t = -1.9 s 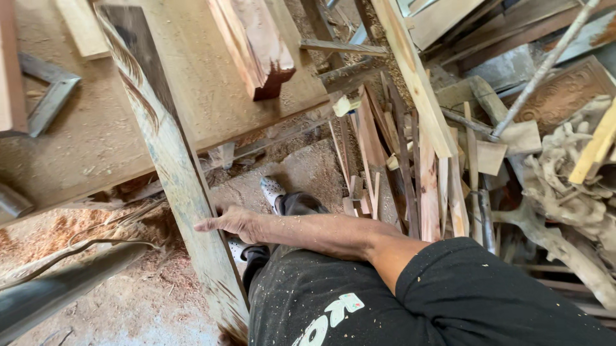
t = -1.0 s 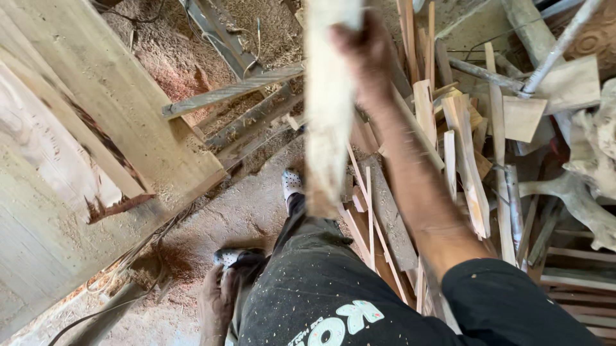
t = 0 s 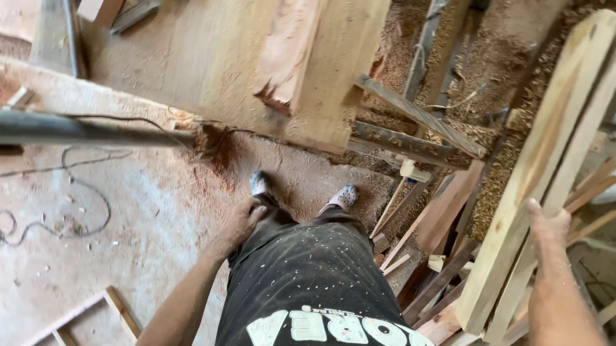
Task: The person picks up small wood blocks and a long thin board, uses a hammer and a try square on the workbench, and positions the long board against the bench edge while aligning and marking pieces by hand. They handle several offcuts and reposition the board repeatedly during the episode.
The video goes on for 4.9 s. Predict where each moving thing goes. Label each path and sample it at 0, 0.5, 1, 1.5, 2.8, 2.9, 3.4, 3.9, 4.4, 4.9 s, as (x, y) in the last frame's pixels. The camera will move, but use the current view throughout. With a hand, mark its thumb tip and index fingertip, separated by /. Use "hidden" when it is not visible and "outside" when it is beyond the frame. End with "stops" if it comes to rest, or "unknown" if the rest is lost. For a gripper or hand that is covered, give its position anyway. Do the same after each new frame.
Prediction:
pale board with dark stains: (558, 187) (521, 232) (295, 48) stops
claw hammer: (73, 34) (73, 34) (78, 6) (79, 10) outside outside outside outside outside outside
left hand: (264, 207)/(262, 203) (166, 115)/(173, 123) (97, 40)/(85, 39) (93, 36)/(82, 32) outside outside unknown
right hand: (528, 196)/(548, 197) (536, 199)/(555, 199) (394, 97)/(403, 87) (165, 53)/(170, 45) outside outside outside outside outside (168, 13)/outside

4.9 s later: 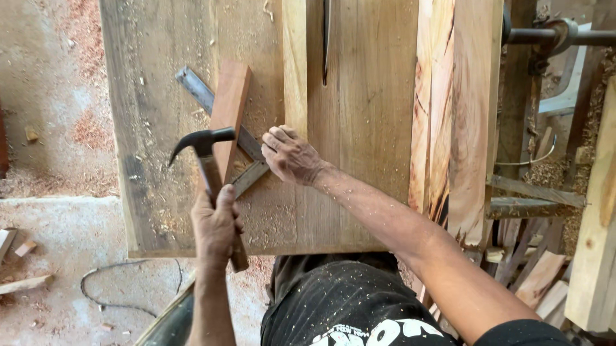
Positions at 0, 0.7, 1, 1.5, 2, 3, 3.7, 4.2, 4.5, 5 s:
claw hammer: (211, 175) (251, 150) (264, 153) (280, 149) (280, 166) (194, 192) stops
long tan board with knots: (421, 106) (421, 106) (421, 106) (421, 106) (421, 106) (416, 117) (402, 144) (348, 219) (349, 234) (336, 213)
left hand: (229, 186)/(228, 194) (266, 165)/(264, 172) (278, 162)/(271, 171) (288, 170)/(275, 174) (283, 190)/(270, 196) (386, 229)/(375, 217) (405, 265)/(378, 236) outside/(336, 342) outside outside/(319, 334)
right hand: (270, 159)/(268, 147) (284, 192)/(282, 157) (282, 187)/(279, 154) (286, 185)/(288, 166) (329, 220)/(333, 206) (432, 154)/(483, 113) (416, 220)/(433, 179) (357, 245)/(380, 206) (329, 230)/(351, 197) (311, 198)/(330, 159)

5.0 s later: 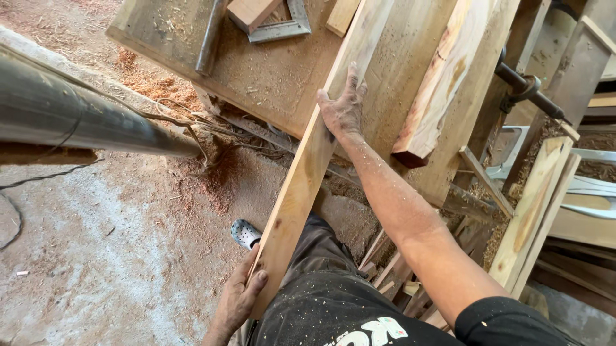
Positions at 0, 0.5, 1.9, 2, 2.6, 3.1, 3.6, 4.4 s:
long tan board with knots: (313, 154) (315, 134) (326, 111) (326, 109) (329, 103) (332, 97) (334, 92) (334, 84)
left hand: (265, 271)/(254, 245) (256, 253)/(249, 235) (277, 225)/(267, 209) (278, 223)/(268, 208) (282, 216)/(272, 201) (284, 208)/(275, 195) (287, 203)/(276, 190) (292, 191)/(282, 174)
right hand: (320, 90)/(357, 58) (322, 75)/(359, 47) (339, 54)/(369, 29) (340, 53)/(370, 28) (343, 44)/(375, 20) (345, 37)/(377, 11) (348, 31)/(380, 7) (327, 67)/(356, 41)

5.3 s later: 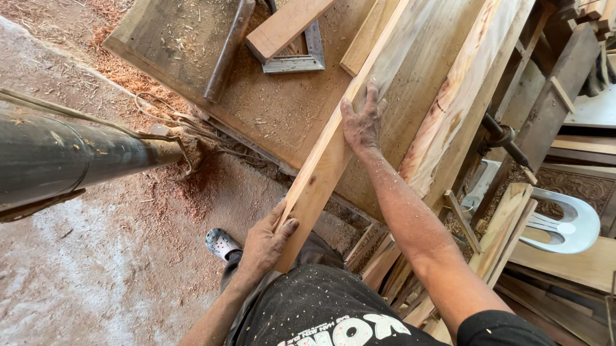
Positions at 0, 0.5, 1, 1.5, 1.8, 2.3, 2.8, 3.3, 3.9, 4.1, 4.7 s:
long tan board with knots: (346, 123) (347, 122) (349, 118) (350, 116) (350, 115) (351, 116) (352, 116) (353, 113) (356, 109) (357, 106) (360, 100)
left hand: (294, 222)/(283, 202) (298, 218)/(285, 199) (301, 214)/(289, 194) (299, 215)/(288, 197) (299, 218)/(290, 203) (300, 213)/(293, 198) (302, 209)/(295, 195) (306, 204)/(298, 191) (310, 199)/(302, 186) (311, 197)/(303, 184) (313, 189)/(305, 176)
right hand: (344, 101)/(373, 79) (347, 97)/(374, 75) (349, 93)/(376, 71) (353, 89)/(379, 68) (353, 89)/(380, 68) (354, 86)/(381, 62) (358, 79)/(401, 61) (360, 75)/(406, 59) (364, 72)/(409, 55) (365, 69)/(411, 53) (366, 60)/(413, 41)

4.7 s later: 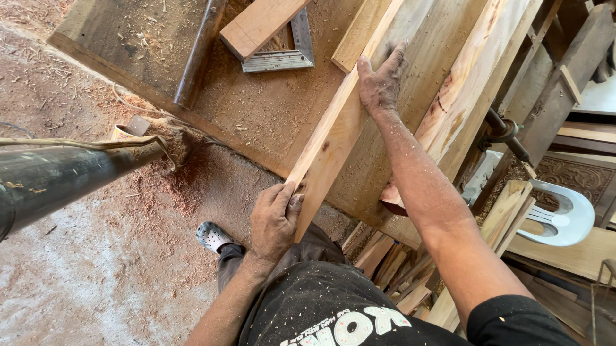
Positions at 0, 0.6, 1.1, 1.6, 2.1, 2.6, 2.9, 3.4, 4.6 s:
long tan board with knots: (352, 100) (358, 83) (361, 79) (364, 74) (367, 69) (369, 64) (371, 61) (373, 58) (380, 48)
left hand: (300, 199)/(292, 184) (302, 191)/(294, 178) (306, 191)/(298, 176) (309, 188)/(301, 173) (311, 183)/(303, 168) (314, 177)/(305, 164) (315, 174)/(306, 161) (318, 170)/(310, 156) (325, 157)/(316, 144)
right hand: (360, 52)/(413, 31) (341, 74)/(393, 58) (344, 85)/(392, 64) (348, 82)/(393, 62) (349, 77)/(396, 57) (350, 69)/(402, 46) (352, 66)/(406, 39) (354, 61)/(410, 33) (361, 50)/(418, 22)

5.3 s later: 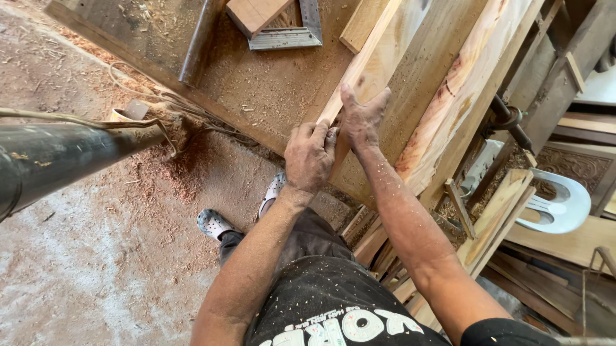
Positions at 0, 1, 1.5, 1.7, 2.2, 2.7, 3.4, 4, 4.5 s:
long tan board with knots: (380, 53) (381, 50) (385, 45) (385, 42) (388, 37) (392, 33) (396, 29) (396, 30) (398, 25)
left hand: (334, 133)/(326, 121) (341, 125)/(332, 112) (345, 119)/(337, 107) (347, 117)/(339, 105) (351, 111)/(343, 100) (354, 106)/(347, 94) (359, 98)/(351, 87) (363, 90)/(356, 80) (369, 81)/(360, 72)
right hand: (341, 81)/(388, 80) (350, 75)/(396, 73) (354, 70)/(401, 71) (356, 67)/(400, 67) (357, 57)/(410, 58) (362, 57)/(409, 58) (367, 49)/(415, 53) (370, 40)/(423, 45) (374, 33)/(425, 39)

